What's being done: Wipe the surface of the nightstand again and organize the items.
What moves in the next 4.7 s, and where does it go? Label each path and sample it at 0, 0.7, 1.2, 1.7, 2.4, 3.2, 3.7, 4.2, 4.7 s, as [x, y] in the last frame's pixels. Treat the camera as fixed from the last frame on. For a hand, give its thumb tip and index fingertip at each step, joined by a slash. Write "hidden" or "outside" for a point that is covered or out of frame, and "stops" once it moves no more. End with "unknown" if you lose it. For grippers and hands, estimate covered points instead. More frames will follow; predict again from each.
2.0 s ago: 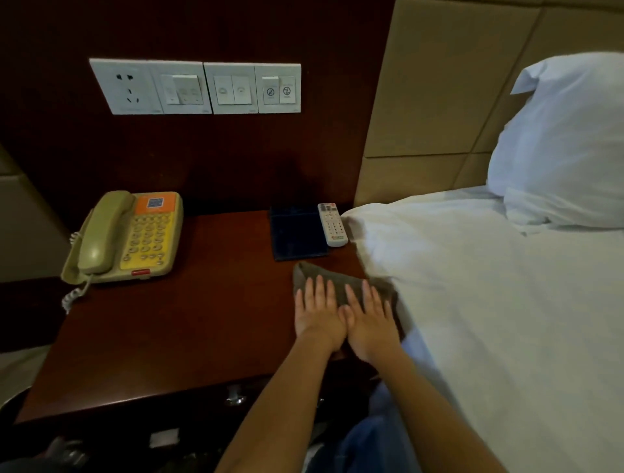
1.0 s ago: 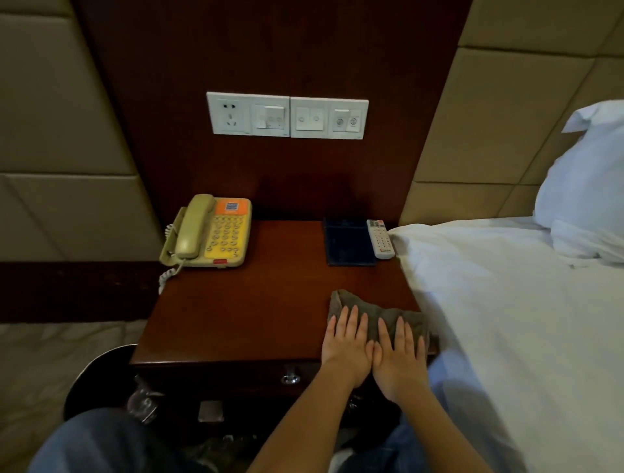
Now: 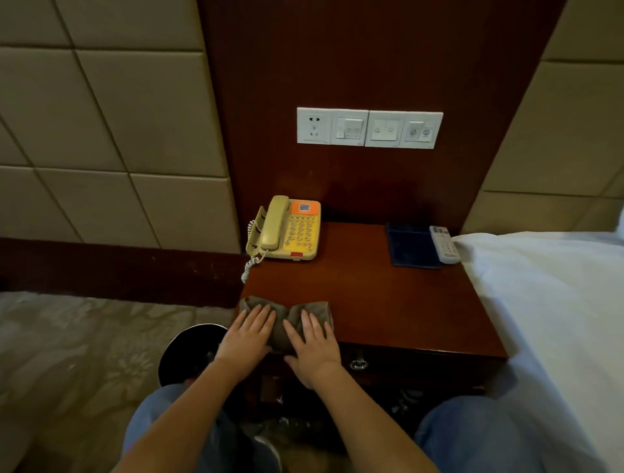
gray-brown cleaning cloth: [284, 322] [419, 325] [312, 322] [276, 320] [447, 337] [335, 327] [270, 325] [264, 325] [238, 319]
left hand: [275, 341]/[276, 304] [408, 349]/[407, 311] [294, 345]/[300, 307] [266, 340]/[267, 300] [429, 357]/[434, 316] [306, 343]/[316, 305] [250, 358]/[250, 304] [327, 335]/[326, 308] [259, 314]/[245, 295]
right hand: [286, 352]/[286, 317] [428, 353]/[418, 316] [335, 343]/[317, 312] [303, 343]/[283, 311] [466, 357]/[464, 318] [358, 348]/[357, 311] [295, 349]/[292, 308] [341, 337]/[338, 315] [295, 338]/[292, 316]

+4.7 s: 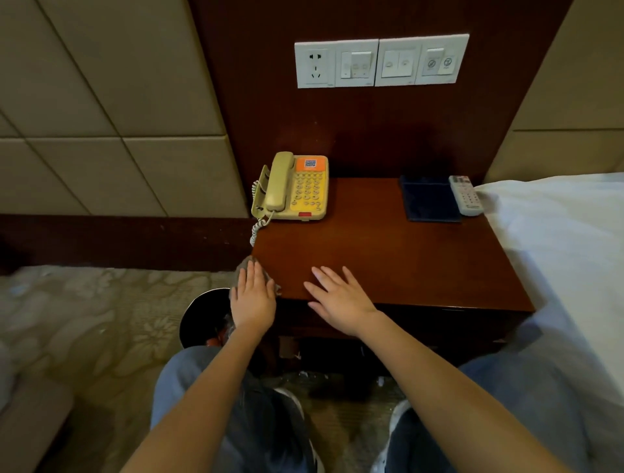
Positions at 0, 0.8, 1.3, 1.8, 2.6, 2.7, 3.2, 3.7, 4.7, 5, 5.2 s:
gray-brown cleaning cloth: [250, 283] [250, 297] [259, 308] [273, 331] [294, 329] [280, 321] [370, 332] [329, 323] [236, 323] [252, 304] [295, 289]
left hand: [270, 277]/[255, 259] [262, 285]/[256, 287] [268, 285]/[266, 292] [257, 281]/[257, 293] [271, 280]/[277, 299] [272, 282]/[279, 303] [339, 280]/[351, 301] [324, 281]/[327, 304] [252, 296]/[239, 300] [281, 291]/[272, 278] [370, 276]/[352, 259]
right hand: [309, 299]/[304, 278] [277, 305]/[276, 270] [319, 289]/[318, 266] [318, 286]/[319, 266] [346, 289]/[340, 268] [345, 292]/[339, 269] [345, 286]/[339, 268] [350, 285]/[347, 264] [420, 284]/[415, 259] [424, 291]/[422, 266] [427, 279]/[425, 260]

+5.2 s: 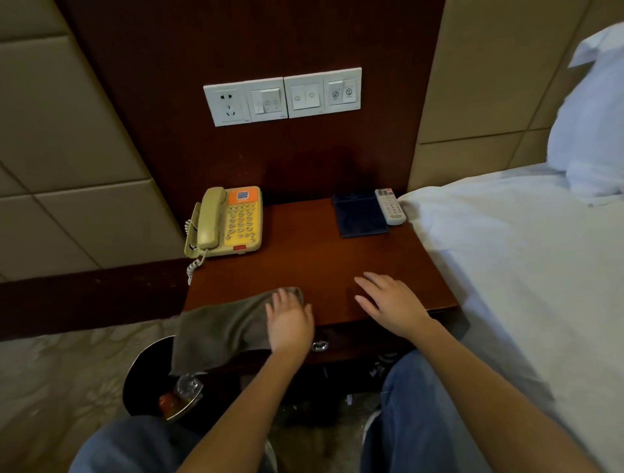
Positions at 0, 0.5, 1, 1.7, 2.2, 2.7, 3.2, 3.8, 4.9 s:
gray-brown cleaning cloth: [232, 328] [310, 308] [358, 309] [417, 300] [431, 299] [340, 316] [365, 310] [421, 302] [330, 314]
left hand: [306, 300]/[288, 286] [303, 301]/[287, 280] [348, 315]/[340, 284] [410, 315]/[426, 281] [425, 316]/[438, 279] [333, 329]/[340, 287] [363, 324]/[370, 282] [418, 316]/[425, 276] [319, 330]/[326, 287]
right hand: [357, 294]/[355, 275] [348, 298]/[342, 277] [376, 340]/[373, 297] [429, 290]/[442, 321] [437, 293]/[449, 316] [345, 300]/[365, 332] [373, 305]/[384, 334] [427, 294]/[445, 326] [334, 308]/[362, 338]

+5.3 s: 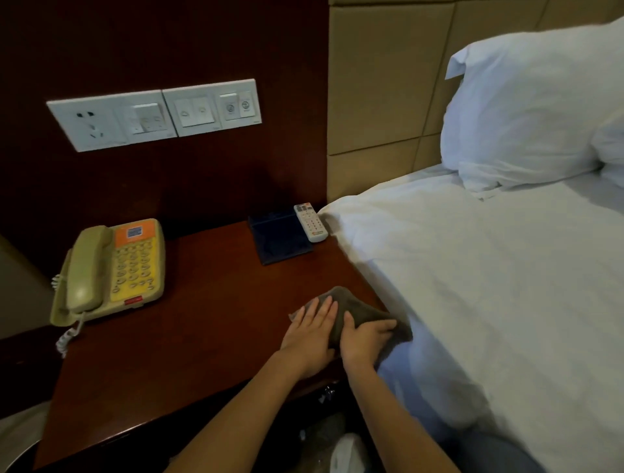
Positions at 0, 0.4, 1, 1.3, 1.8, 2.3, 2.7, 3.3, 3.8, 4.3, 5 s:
gray-brown cleaning cloth: [349, 317] [344, 301] [183, 368] [186, 374] [278, 287] [280, 290] [209, 342] [175, 375] [174, 330] stops
dark blue notepad holder: [279, 237] [279, 237] [279, 237] [279, 237] [279, 237] [279, 237] [279, 237] [279, 237] [275, 233] [201, 257] [194, 258]
left hand: [338, 344]/[336, 296] [351, 337]/[340, 288] [184, 386]/[164, 352] [190, 357]/[190, 326] [283, 291]/[280, 271] [282, 292]/[281, 272] [225, 338]/[225, 311] [211, 341]/[212, 312] [221, 321]/[222, 292] [217, 306]/[213, 283] [211, 301]/[187, 280]
right hand: [348, 311]/[396, 320] [352, 296]/[376, 288] [182, 365]/[215, 316] [183, 382]/[215, 328] [277, 296]/[289, 268] [280, 299]/[293, 271] [213, 346]/[239, 309] [223, 306]/[228, 293] [254, 258]/[274, 237] [194, 271]/[195, 258] [250, 245]/[256, 228]

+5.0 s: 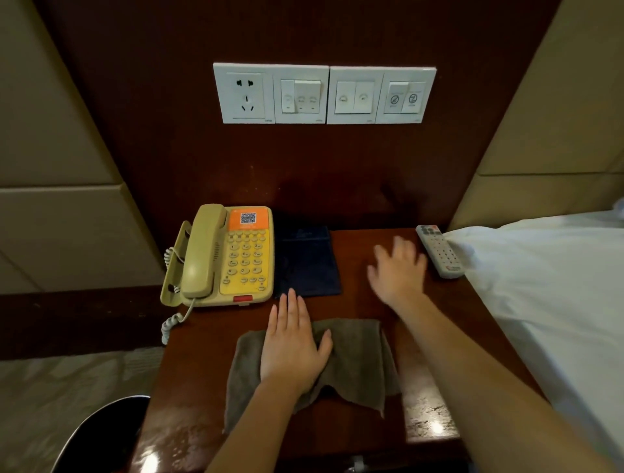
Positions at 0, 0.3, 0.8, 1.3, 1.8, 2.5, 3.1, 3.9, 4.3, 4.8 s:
gray-brown cleaning cloth: [317, 369] [317, 369] [317, 369] [317, 369] [313, 425] outside [460, 323] [426, 242] [444, 278] [477, 417]
white remote control: [439, 251] [440, 251] [352, 250] [344, 250] stops
left hand: [330, 326]/[299, 289] [327, 324]/[295, 289] [326, 324]/[295, 287] [328, 324]/[296, 287] [308, 347]/[293, 312] [378, 437]/[351, 368] [436, 316]/[415, 282] [411, 235]/[403, 219] [426, 270]/[415, 248] [448, 380]/[434, 336]
right hand: [370, 264]/[378, 244] [432, 272]/[438, 249] [344, 268]/[345, 250] [339, 269]/[338, 245] [318, 365]/[312, 323] [384, 443]/[368, 371] [451, 306]/[435, 278] [418, 232]/[425, 220] [432, 268]/[439, 252] [460, 373]/[459, 368]

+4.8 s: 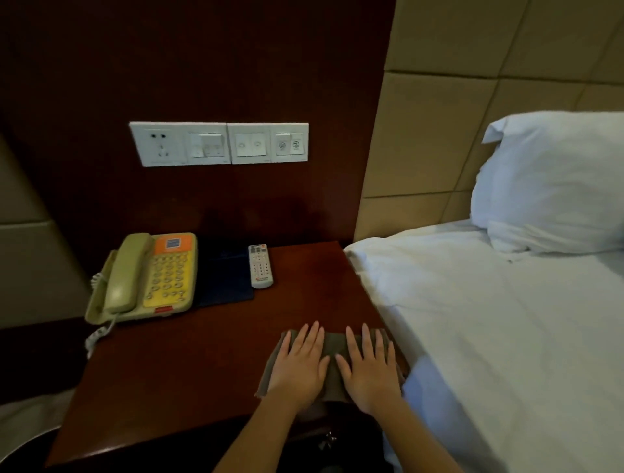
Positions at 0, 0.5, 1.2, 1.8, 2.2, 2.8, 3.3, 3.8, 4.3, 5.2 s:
gray-brown cleaning cloth: [331, 366] [163, 390] [165, 414] [205, 410] [196, 415] [219, 379] [215, 390] [199, 435] [220, 386] [226, 365]
left hand: [328, 351]/[321, 320] [142, 370]/[149, 362] [149, 401]/[135, 372] [193, 438]/[193, 408] [184, 461]/[194, 398] [174, 343]/[189, 340] [193, 332]/[174, 343] [136, 359]/[128, 372] [121, 337]/[123, 337] [159, 401]/[175, 384]
right hand: [339, 345]/[350, 346] [149, 381]/[190, 335] [153, 412]/[181, 358] [256, 422]/[249, 386] [260, 394]/[246, 386] [255, 302]/[247, 307] [256, 316]/[250, 318] [260, 339]/[257, 341] [276, 299]/[276, 308] [285, 358]/[280, 363]

